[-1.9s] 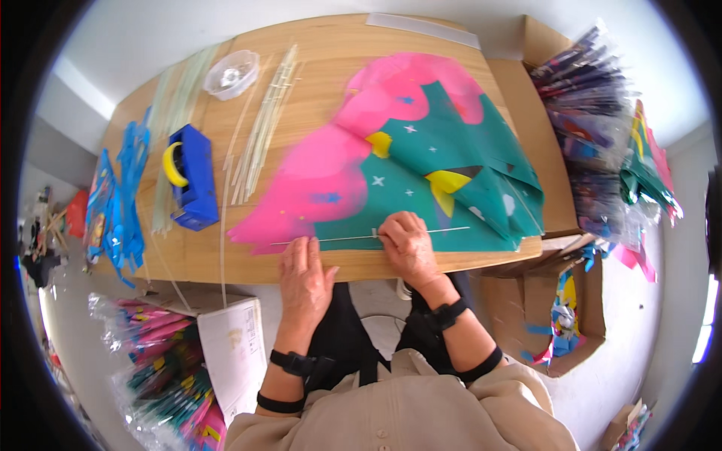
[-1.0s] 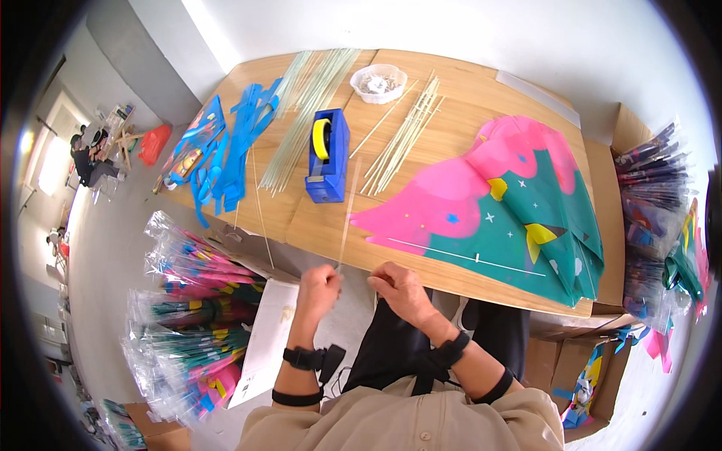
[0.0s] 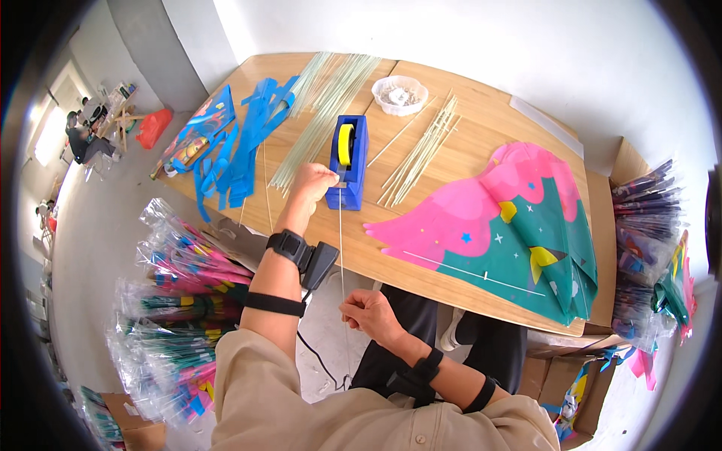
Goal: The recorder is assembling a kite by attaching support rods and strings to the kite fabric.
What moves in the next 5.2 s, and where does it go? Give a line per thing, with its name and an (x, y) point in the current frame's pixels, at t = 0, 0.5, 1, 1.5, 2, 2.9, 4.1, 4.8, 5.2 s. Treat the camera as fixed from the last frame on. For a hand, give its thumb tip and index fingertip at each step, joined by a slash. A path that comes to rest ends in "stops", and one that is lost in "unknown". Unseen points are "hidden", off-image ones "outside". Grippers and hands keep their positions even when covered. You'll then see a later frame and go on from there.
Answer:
long thin pale rod: (343, 274) (341, 276) (343, 280) (359, 239) (351, 238) (359, 226) stops
strip of clear tape: hidden (333, 197) (336, 286) (346, 273) (339, 289) (332, 292) (403, 322) (420, 321) (293, 295)
left hand: (337, 177)/(337, 178) (328, 213)/(322, 220) (330, 381)/(329, 385) (340, 394)/(339, 392) (337, 391)/(335, 389) (317, 380)/(316, 379) (319, 356)/(319, 353) (368, 325)/(375, 318) (373, 332)/(377, 327)
right hand: (340, 306)/(344, 313) (339, 304)/(343, 311) (341, 303)/(345, 312) (357, 243)/(359, 249) (351, 193)/(351, 198) (346, 196)/(346, 201) (497, 268)/(502, 270) (471, 310)/(478, 306) (312, 330)/(317, 329)

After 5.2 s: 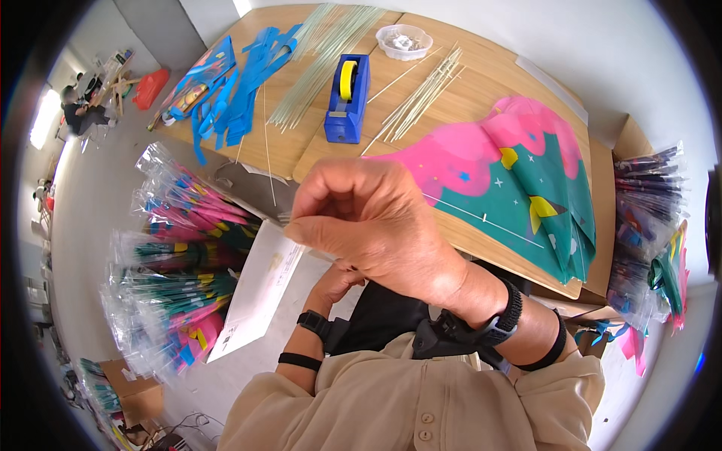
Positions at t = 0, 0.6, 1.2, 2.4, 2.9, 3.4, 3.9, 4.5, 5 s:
strip of clear tape: (287, 219) (452, 245) (471, 244) (474, 219) (478, 219) (478, 219) (477, 220) (466, 223) (477, 220)
left hand: (368, 271)/(372, 267) (350, 264)/(352, 265) (374, 212)/(373, 208) (383, 184)/(382, 182) stops
right hand: (302, 227)/(307, 224) (568, 215)/(572, 218) (541, 266)/(544, 270) (542, 250)/(543, 253) stops

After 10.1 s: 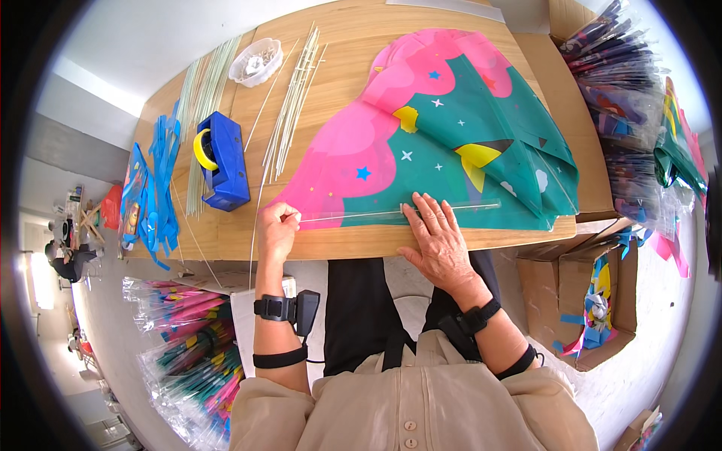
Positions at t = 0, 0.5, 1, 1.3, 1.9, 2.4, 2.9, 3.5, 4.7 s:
thin rod with white connector: (398, 211) (397, 210) (392, 203) (408, 193) (630, 140) (590, 169) (633, 127) (470, 127) (404, 232)
strip of clear tape: (395, 211) (395, 210) (392, 203) (413, 194) (645, 146) (610, 176) (645, 124) (484, 131) (411, 235)
pink and teal kite fabric: (434, 139) (434, 139) (434, 139) (434, 139) (472, 144) (450, 140) (438, 134) (449, 139) (444, 144)
left hand: (297, 216)/(298, 217) (292, 216)/(292, 216) (279, 212)/(279, 212) (265, 177)/(266, 178) unknown

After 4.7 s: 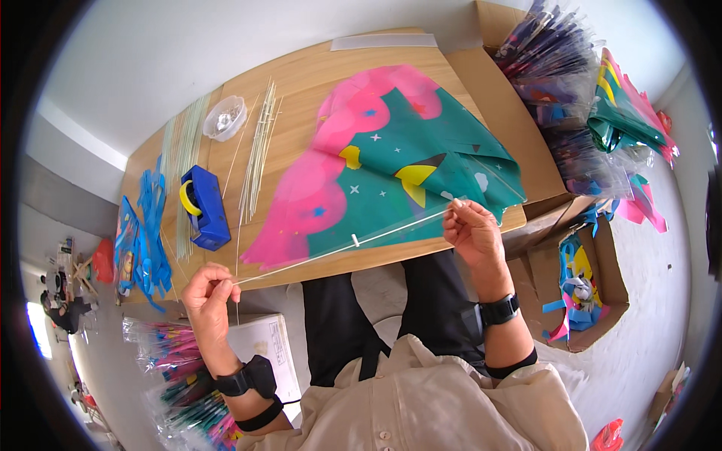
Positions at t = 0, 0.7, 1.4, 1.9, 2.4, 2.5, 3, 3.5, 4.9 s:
thin rod with white connector: (352, 246) (362, 242) (365, 241) (376, 248) (380, 245) (382, 243) (381, 246) (382, 247) (386, 250)
strip of clear tape: (352, 245) (360, 242) (363, 241) (372, 251) (377, 246) (377, 244) (376, 247) (377, 248) (381, 251)
left hand: (229, 280)/(226, 279) (257, 266)/(247, 267) (291, 272)/(281, 283) (259, 277)/(252, 278) (263, 265)/(261, 266) (265, 263)/(263, 266) stops
right hand: (456, 201)/(457, 207) (481, 213)/(480, 225) (479, 219)/(478, 228) (482, 220)/(484, 234) (488, 222)/(487, 233) stops

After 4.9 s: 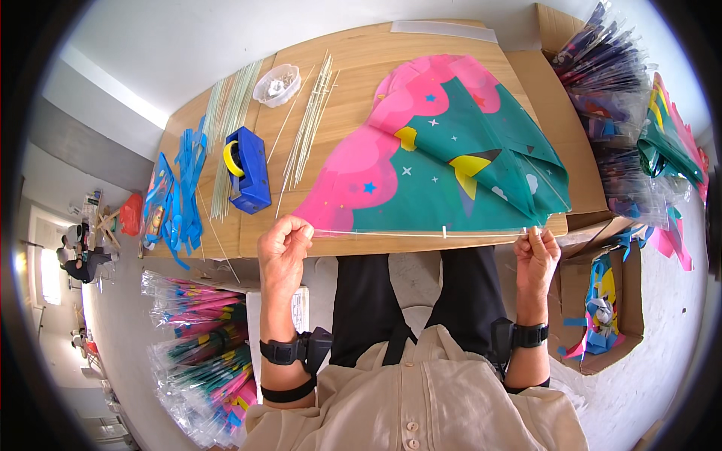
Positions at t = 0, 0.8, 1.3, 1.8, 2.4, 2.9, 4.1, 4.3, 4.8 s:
thin rod with white connector: (434, 236) (431, 237) (430, 239) (460, 250) (445, 248) (440, 217) (444, 219) (443, 222) (435, 226)
strip of clear tape: (429, 236) (427, 237) (425, 239) (460, 250) (445, 248) (441, 217) (445, 218) (443, 221) (432, 226)
left hand: (309, 226)/(309, 232) (308, 227)/(310, 234) (294, 224)/(292, 221) (396, 272)/(393, 258) (380, 275)/(376, 278) (386, 262)/(385, 262) (342, 239)/(336, 224) (360, 232)/(356, 223) (364, 229)/(365, 225)
right hand: (536, 227)/(534, 235) (532, 225)/(533, 235) (537, 226)/(536, 237) (510, 220)/(513, 232) (498, 220)/(481, 226) (450, 246)/(443, 246) (468, 217)/(471, 226) (469, 219)/(468, 226) (463, 223)/(461, 227)

